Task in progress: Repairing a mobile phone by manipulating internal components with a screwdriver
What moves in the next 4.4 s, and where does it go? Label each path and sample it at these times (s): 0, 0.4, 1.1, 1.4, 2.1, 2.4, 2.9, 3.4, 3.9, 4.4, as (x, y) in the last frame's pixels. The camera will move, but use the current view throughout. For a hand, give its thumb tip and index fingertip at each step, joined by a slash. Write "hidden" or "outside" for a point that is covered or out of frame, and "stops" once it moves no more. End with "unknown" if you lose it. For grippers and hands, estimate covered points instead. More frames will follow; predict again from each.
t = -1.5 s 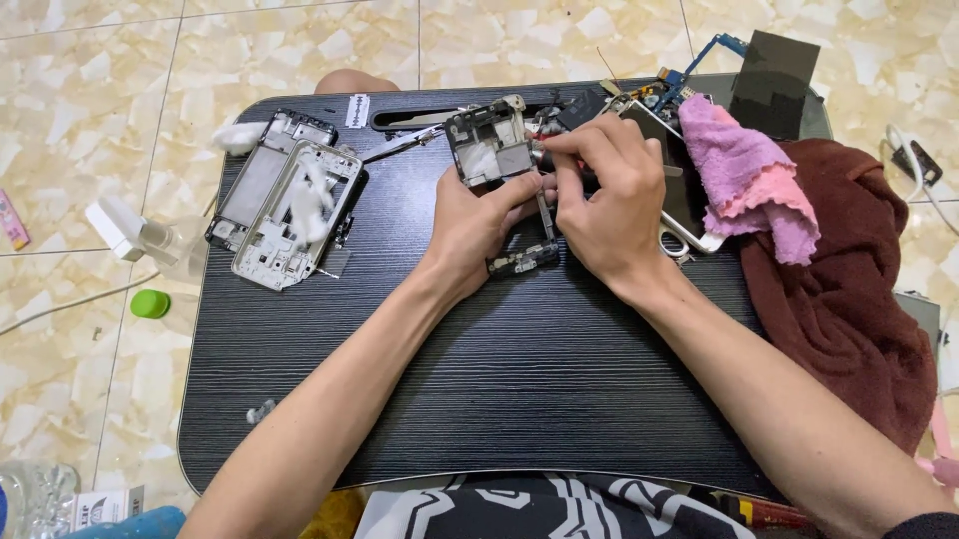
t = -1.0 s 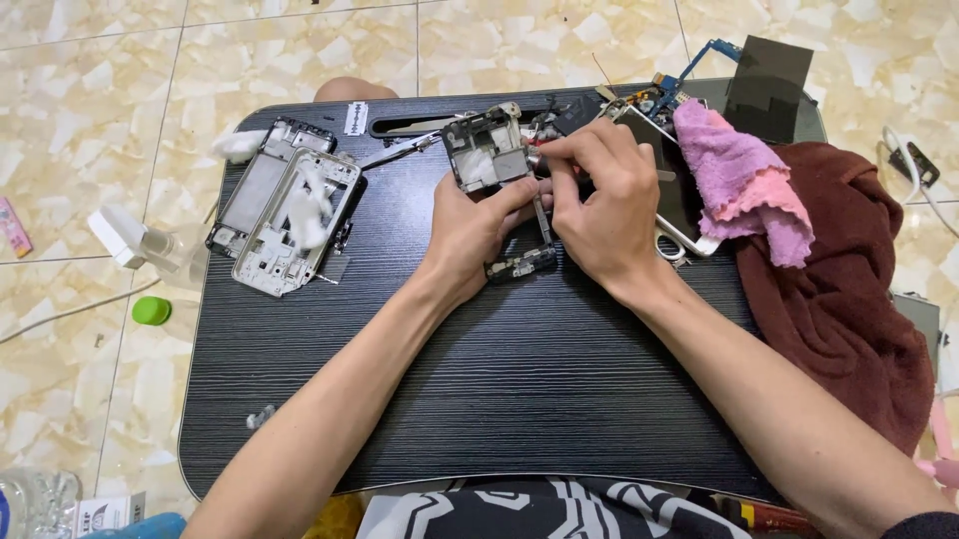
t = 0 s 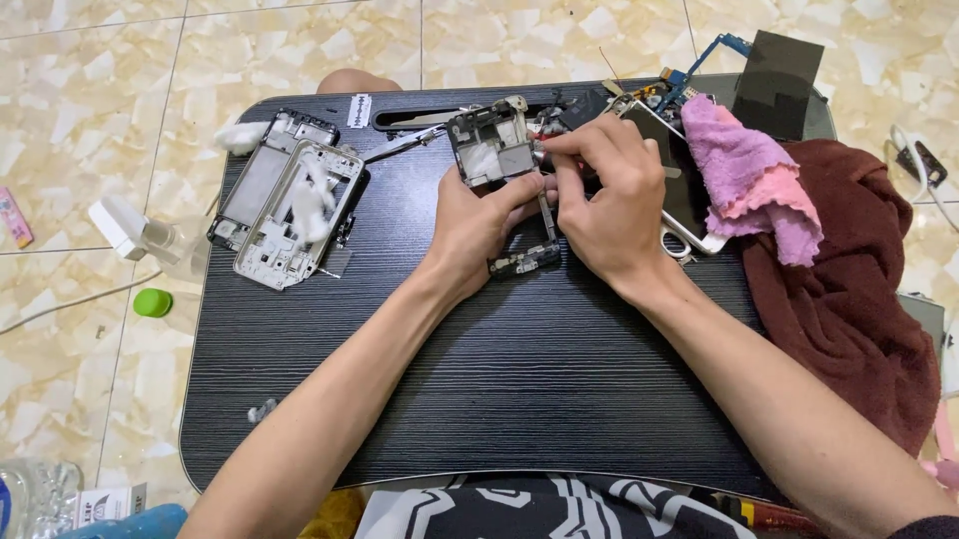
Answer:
left hand: (561, 171)/(531, 153) (560, 171)/(532, 151) (548, 166)/(528, 145) (502, 130)/(530, 146) (451, 105)/(525, 134) (450, 106)/(524, 140) (455, 106)/(538, 140) (451, 108)/(536, 138) (453, 110)/(530, 144) (444, 112)/(523, 148)

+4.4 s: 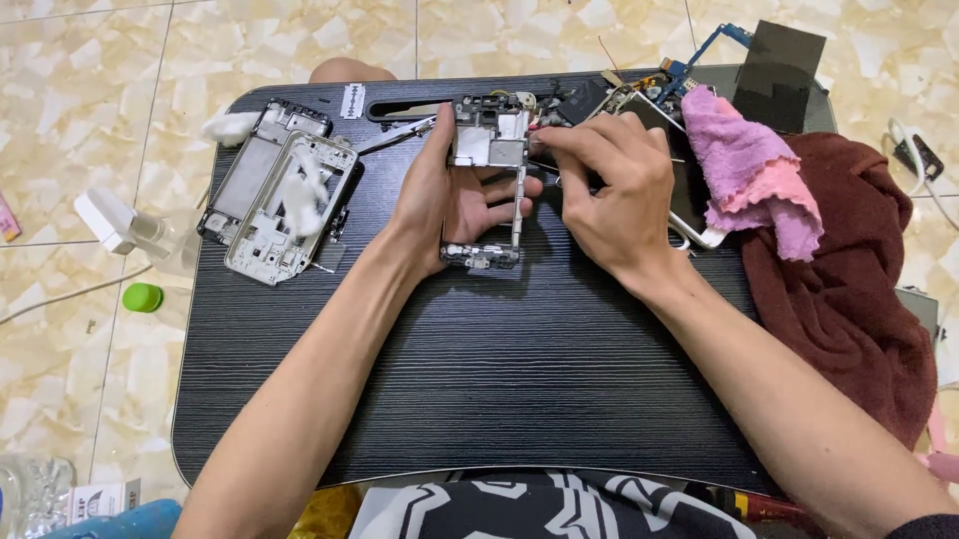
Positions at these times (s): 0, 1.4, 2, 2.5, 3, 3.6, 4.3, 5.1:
stripped phone midframe with metal plate: (487, 168) (501, 144) (492, 135) (474, 133) (472, 136) (464, 134) (461, 135) (456, 135)
thin flat metal pry tool: (595, 147) (625, 156) (615, 154) (588, 160) hidden hidden hidden hidden
left hand: (440, 103)/(521, 140) (466, 123)/(520, 133) (504, 134)/(521, 124) (484, 124)/(485, 117) (489, 131)/(479, 121) (482, 137)/(478, 122) (486, 132)/(506, 118) (478, 133)/(488, 124)
right hand: (560, 139)/(540, 142) (570, 150)/(569, 137) (547, 158)/(540, 142) (548, 156)/(545, 157) (539, 159)/(534, 156) (536, 162)/(524, 159) stops

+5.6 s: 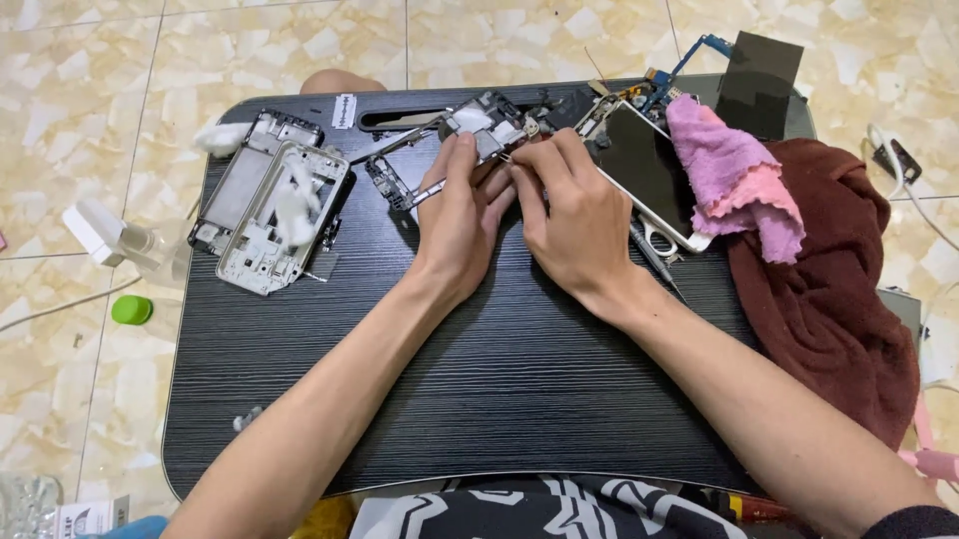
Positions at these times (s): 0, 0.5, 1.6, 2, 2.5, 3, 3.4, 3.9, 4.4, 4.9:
left hand: (471, 130)/(462, 129) (488, 140)/(510, 137) (485, 147)/(503, 144) (488, 149)/(500, 142) (490, 154)/(511, 157) (486, 150)/(503, 157) (485, 147)/(503, 146) (484, 145)/(500, 134) (487, 143)/(502, 129) (491, 149)/(505, 138)

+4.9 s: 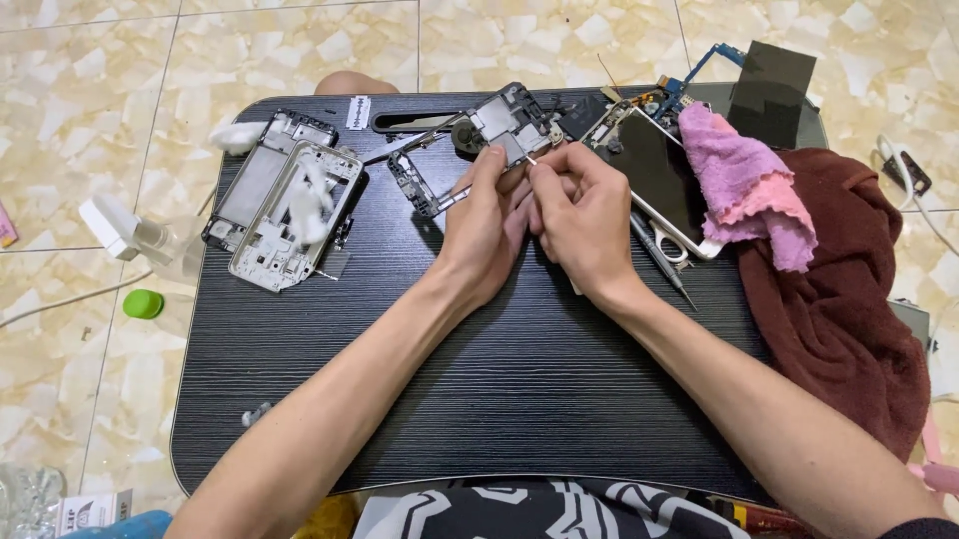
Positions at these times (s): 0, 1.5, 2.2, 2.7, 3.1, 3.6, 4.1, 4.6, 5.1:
stripped phone midframe with metal plate: (474, 147) (472, 146) (475, 146) (473, 149) (473, 147) (500, 155) (486, 200) stops
thin flat metal pry tool: (553, 225) (549, 228) (554, 226) (552, 228) (561, 217) (585, 225) (563, 185) (577, 183) (592, 180)
left hand: (503, 153)/(516, 143) (499, 152)/(518, 146) (502, 148)/(523, 140) (503, 151)/(518, 143) (505, 151)/(508, 144) (554, 194)/(549, 125) (506, 170)/(514, 176) (508, 162)/(503, 165) (516, 165)/(510, 166)
right hand: (540, 171)/(523, 175) (539, 176)/(523, 177) (536, 174)/(520, 174) (538, 176)/(524, 177) (543, 152)/(530, 161) (560, 141)/(554, 156) (532, 175)/(526, 185) (546, 179)/(526, 163) (557, 171)/(533, 169)

